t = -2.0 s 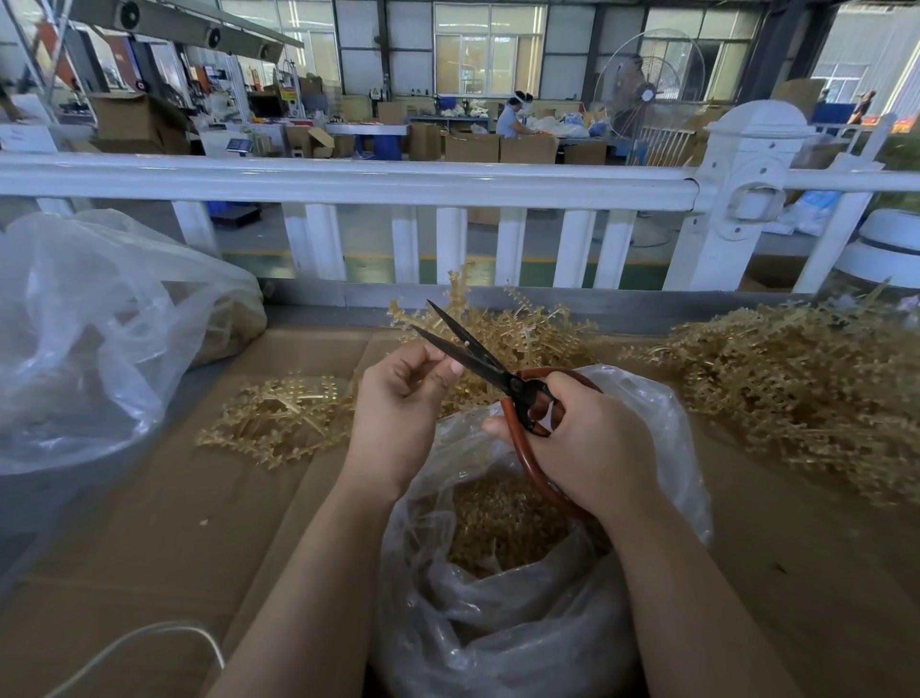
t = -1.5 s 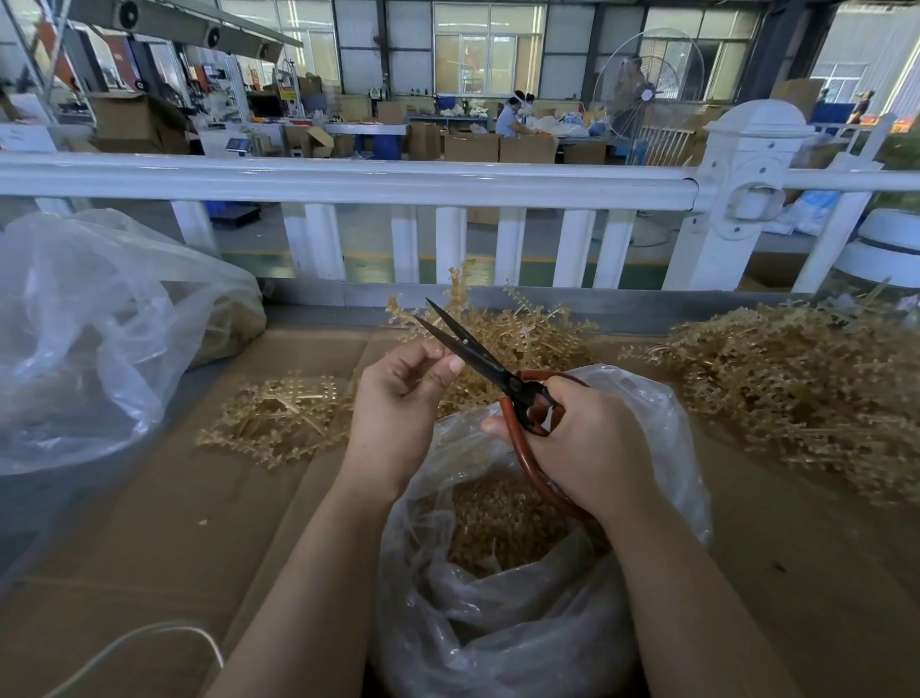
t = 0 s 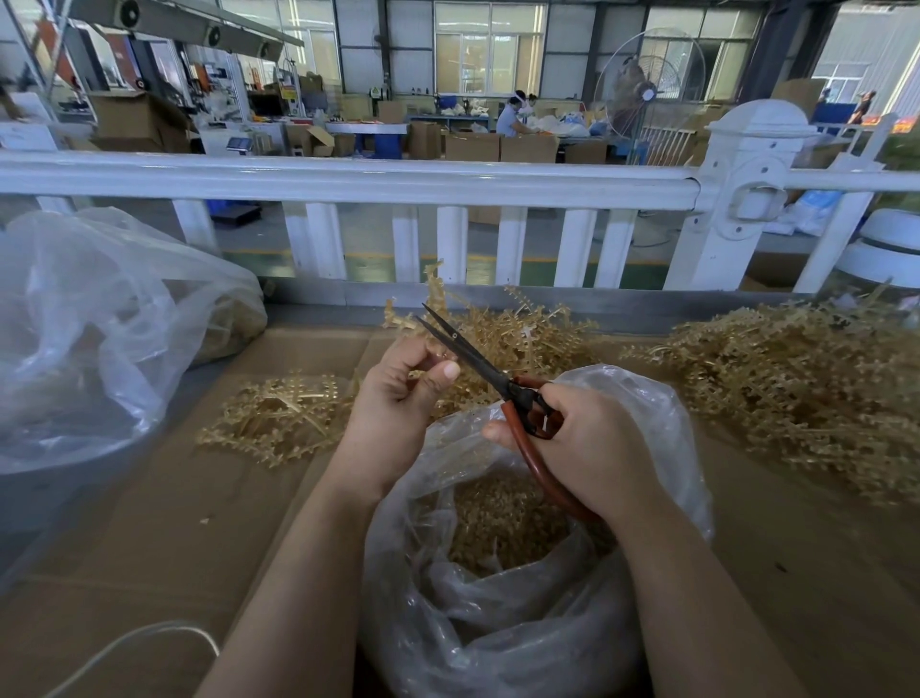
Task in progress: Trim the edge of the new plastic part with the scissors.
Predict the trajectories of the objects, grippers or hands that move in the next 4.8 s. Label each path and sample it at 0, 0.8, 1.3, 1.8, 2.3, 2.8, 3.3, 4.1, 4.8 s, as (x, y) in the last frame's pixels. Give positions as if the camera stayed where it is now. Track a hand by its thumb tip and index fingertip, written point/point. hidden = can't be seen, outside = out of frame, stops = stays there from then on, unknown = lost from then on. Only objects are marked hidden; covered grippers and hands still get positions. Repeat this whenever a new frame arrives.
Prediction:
red-handled scissors: (519, 397) (524, 392) (521, 396) (523, 393) (540, 369) (546, 366) (521, 383) stops
gold plastic sprig: (425, 319) (434, 330) (428, 335) (432, 334) (485, 365) (490, 361) (459, 356) (446, 359) (437, 342)
left hand: (449, 367)/(460, 362) (468, 363)/(456, 364) (447, 360)/(457, 366) (447, 354)/(454, 355) (490, 383)/(486, 379) (488, 369)/(489, 389) (460, 354)/(462, 378) (450, 363)/(450, 372) (449, 353)/(455, 358)
right hand: (490, 426)/(516, 427) (490, 415)/(532, 420) (493, 421)/(513, 404) (489, 421)/(532, 426) (500, 388)/(515, 405) (506, 396)/(519, 400) (485, 417)/(512, 400) (480, 424)/(524, 414) (483, 417)/(528, 421)

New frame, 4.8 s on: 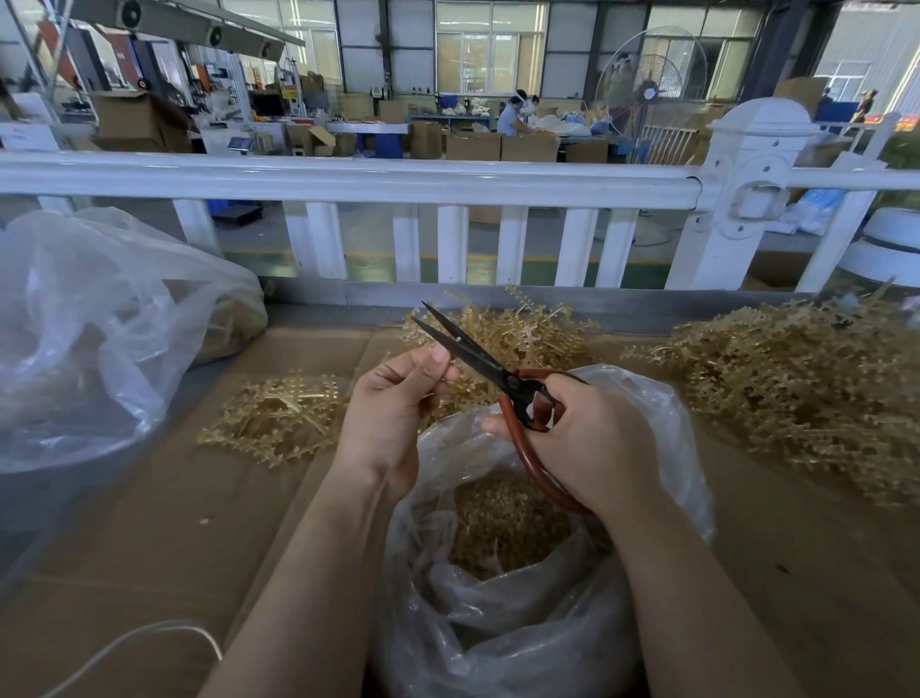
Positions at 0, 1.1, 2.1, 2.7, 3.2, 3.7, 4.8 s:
red-handled scissors: (517, 389) (547, 362) (521, 388) (529, 381) (519, 397) stops
gold plastic sprig: (437, 343) (492, 365) (475, 377) (450, 345) (456, 361) (461, 357) (472, 363)
left hand: (449, 353)/(455, 358) (493, 373)/(499, 378) (478, 394)/(481, 402) (462, 366)/(464, 366) (457, 386)/(463, 383) (467, 381)/(467, 372) (476, 383)/(472, 383)
right hand: (484, 417)/(529, 421) (509, 387)/(517, 396) (501, 405)/(511, 408) (495, 406)/(528, 391) (484, 433)/(517, 405) (485, 421)/(517, 402) (486, 420)/(511, 392)

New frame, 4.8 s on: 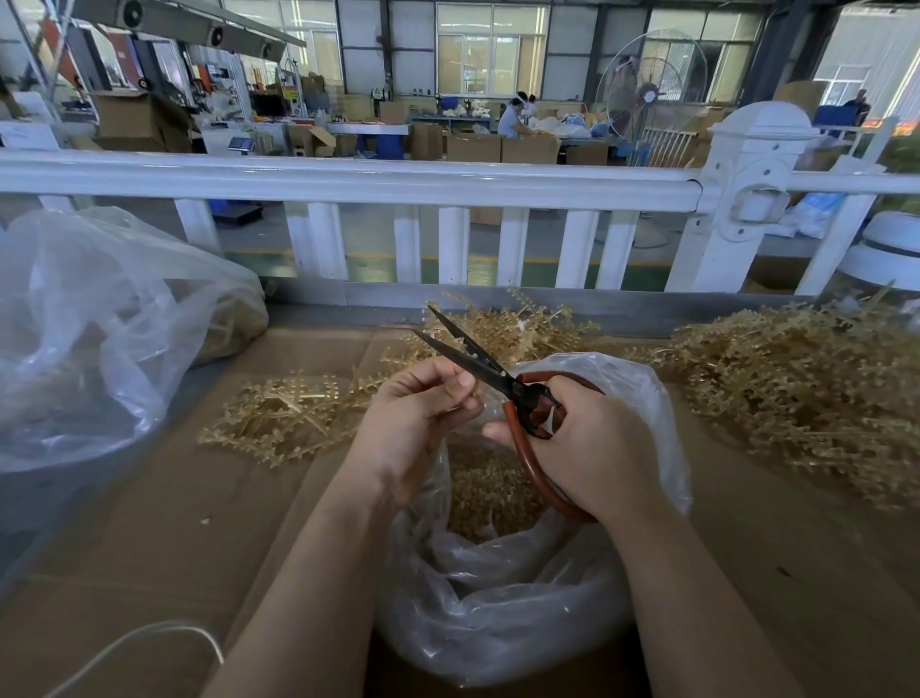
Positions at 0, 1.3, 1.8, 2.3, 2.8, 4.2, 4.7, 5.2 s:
red-handled scissors: (520, 394) (520, 396) (519, 393) (519, 390) (519, 388) (559, 362) (571, 356) (585, 344)
gold plastic sprig: (470, 364) (461, 363) (459, 364) (463, 364) (468, 367) (503, 392) (520, 409) (449, 318)
left hand: (475, 384)/(470, 384) (442, 362)/(451, 369) (453, 369)/(461, 384) (463, 371)/(469, 384) (464, 369)/(474, 380) (469, 379)/(476, 370) (472, 393)/(519, 446) (443, 336)/(468, 353)
right hand: (484, 420)/(509, 394) (485, 423)/(508, 403) (481, 426)/(511, 397) (484, 420)/(508, 392) (481, 421)/(508, 391) (513, 401)/(521, 403) (530, 402)/(527, 401) (543, 364)/(528, 371)

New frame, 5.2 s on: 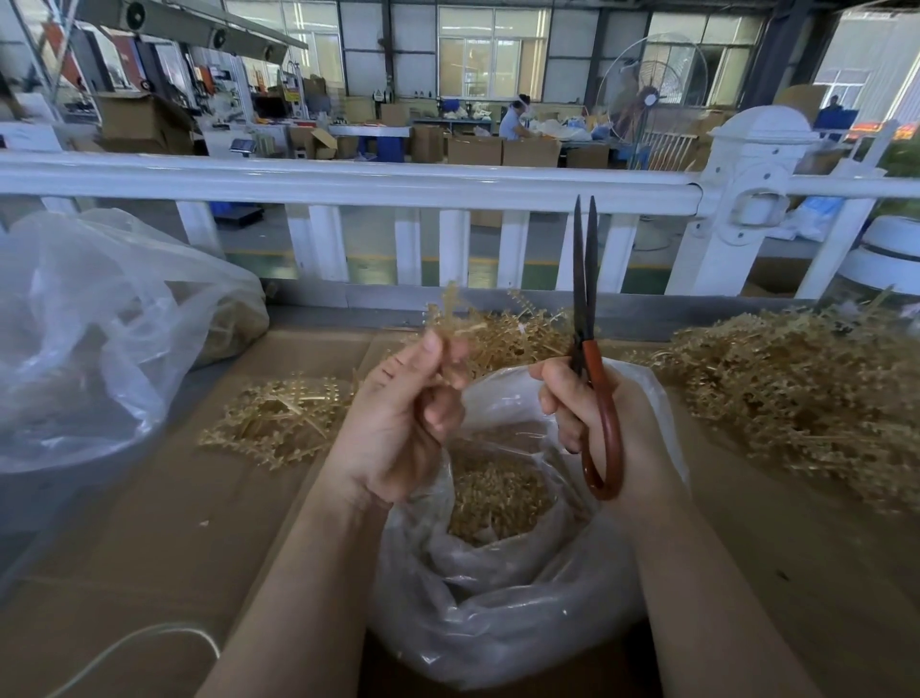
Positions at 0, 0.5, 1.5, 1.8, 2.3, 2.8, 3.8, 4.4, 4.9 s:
red-handled scissors: (588, 347) (552, 366) (515, 399) (514, 398) (518, 403) (521, 401) (522, 397) (522, 397) (553, 365)
gold plastic sprig: (451, 321) (425, 323) (401, 332) (402, 333) (404, 334) (408, 334) (418, 341) (428, 341) (469, 356)
left hand: (445, 339)/(470, 355) (450, 354)/(450, 336) (458, 367)/(445, 338) (458, 368)/(438, 339) (453, 370)/(446, 347) (453, 370)/(447, 353) (472, 386)/(466, 364) (478, 385)/(473, 365) (513, 397)/(498, 378)
right hand: (546, 367)/(530, 373) (509, 385)/(529, 395) (481, 429)/(504, 398) (483, 429)/(502, 390) (479, 432)/(501, 393) (488, 430)/(510, 399) (486, 428)/(516, 400) (489, 430)/(518, 409) (512, 382)/(514, 403)

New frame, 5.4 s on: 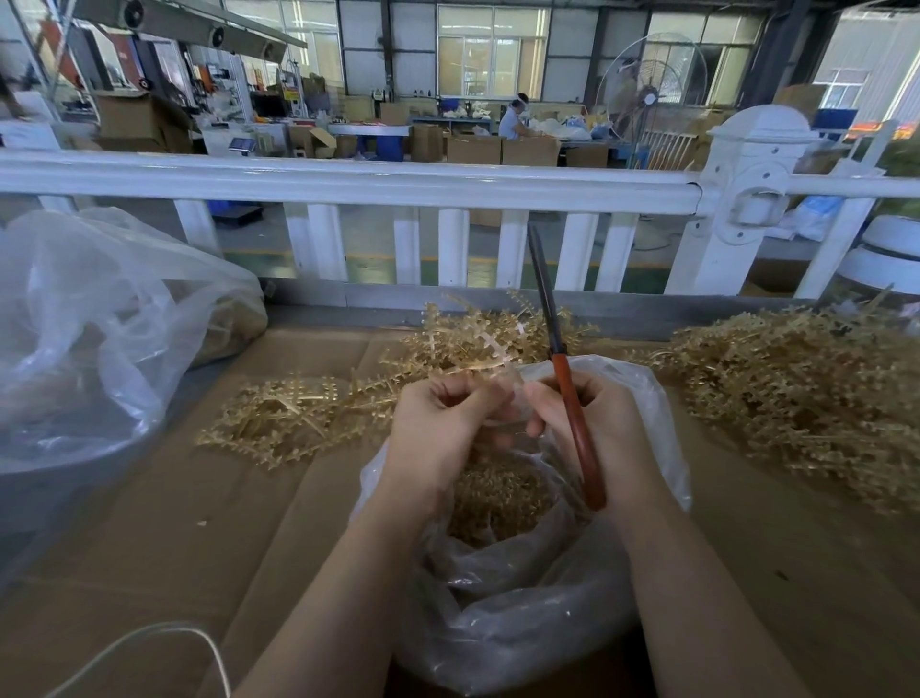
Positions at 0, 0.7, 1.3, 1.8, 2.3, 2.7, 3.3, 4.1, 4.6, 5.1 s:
red-handled scissors: (561, 363) (570, 358) (549, 368) (522, 394) stops
gold plastic sprig: (480, 353) (479, 365) (472, 358) (450, 344) (450, 341) (450, 341) (455, 350) (445, 351) (446, 364) (446, 365)
left hand: (507, 378)/(511, 403) (505, 393)/(470, 362) (481, 360)/(486, 376) (461, 367)/(475, 365) (465, 364)/(481, 360) (464, 365)/(478, 360) (473, 373)/(484, 365) (449, 352)/(459, 359) (463, 364)/(467, 373) (458, 364)/(463, 362)
right hand: (521, 382)/(521, 400) (527, 383)/(529, 396) (506, 390)/(527, 392) (488, 432)/(515, 399) (486, 432)/(511, 404) (485, 429)/(510, 399) (482, 422)/(511, 394) (483, 429)/(507, 405) (489, 422)/(516, 396) (491, 424)/(518, 400)

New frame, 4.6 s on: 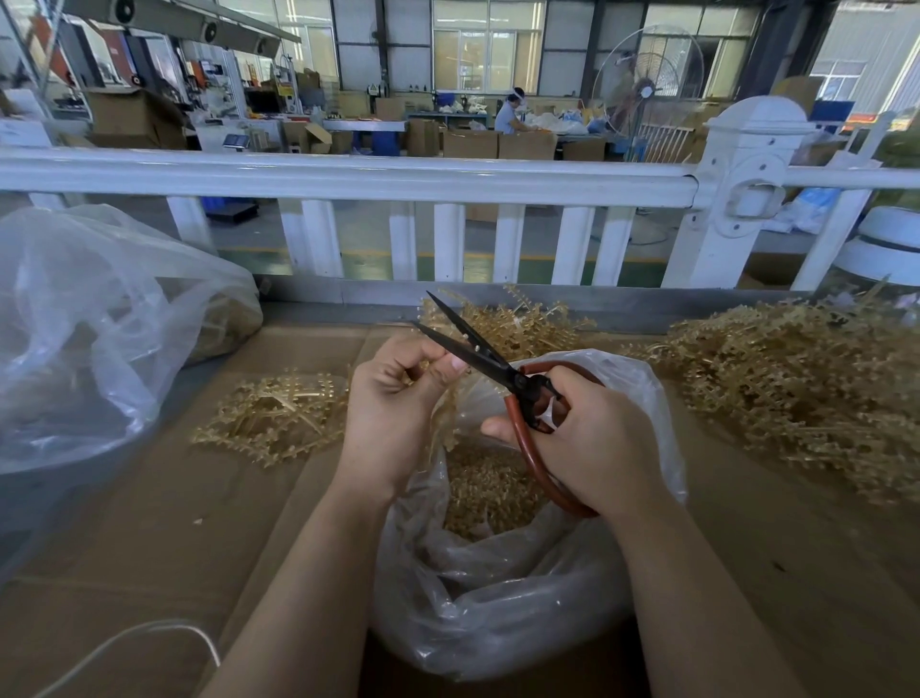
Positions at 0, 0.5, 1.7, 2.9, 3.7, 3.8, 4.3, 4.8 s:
red-handled scissors: (520, 384) (520, 387) (518, 389) (539, 364) (590, 340) (589, 340) (596, 336) (571, 347)
gold plastic sprig: (441, 360) (441, 361) (450, 367) (480, 390) (518, 373) (517, 375) (519, 386) (454, 354)
left hand: (458, 359)/(462, 369) (454, 359)/(459, 358) (453, 365)/(456, 362) (484, 379)/(482, 371) (507, 407)/(489, 403) (505, 415)/(474, 388) (513, 428)/(513, 404) (465, 367)/(456, 356)
right hand: (485, 417)/(512, 390) (486, 419)/(514, 395) (484, 422)/(512, 396) (502, 392)/(512, 385) (542, 375)/(531, 380) (541, 375)/(529, 380) (545, 365)/(547, 369) (533, 363)/(534, 371)

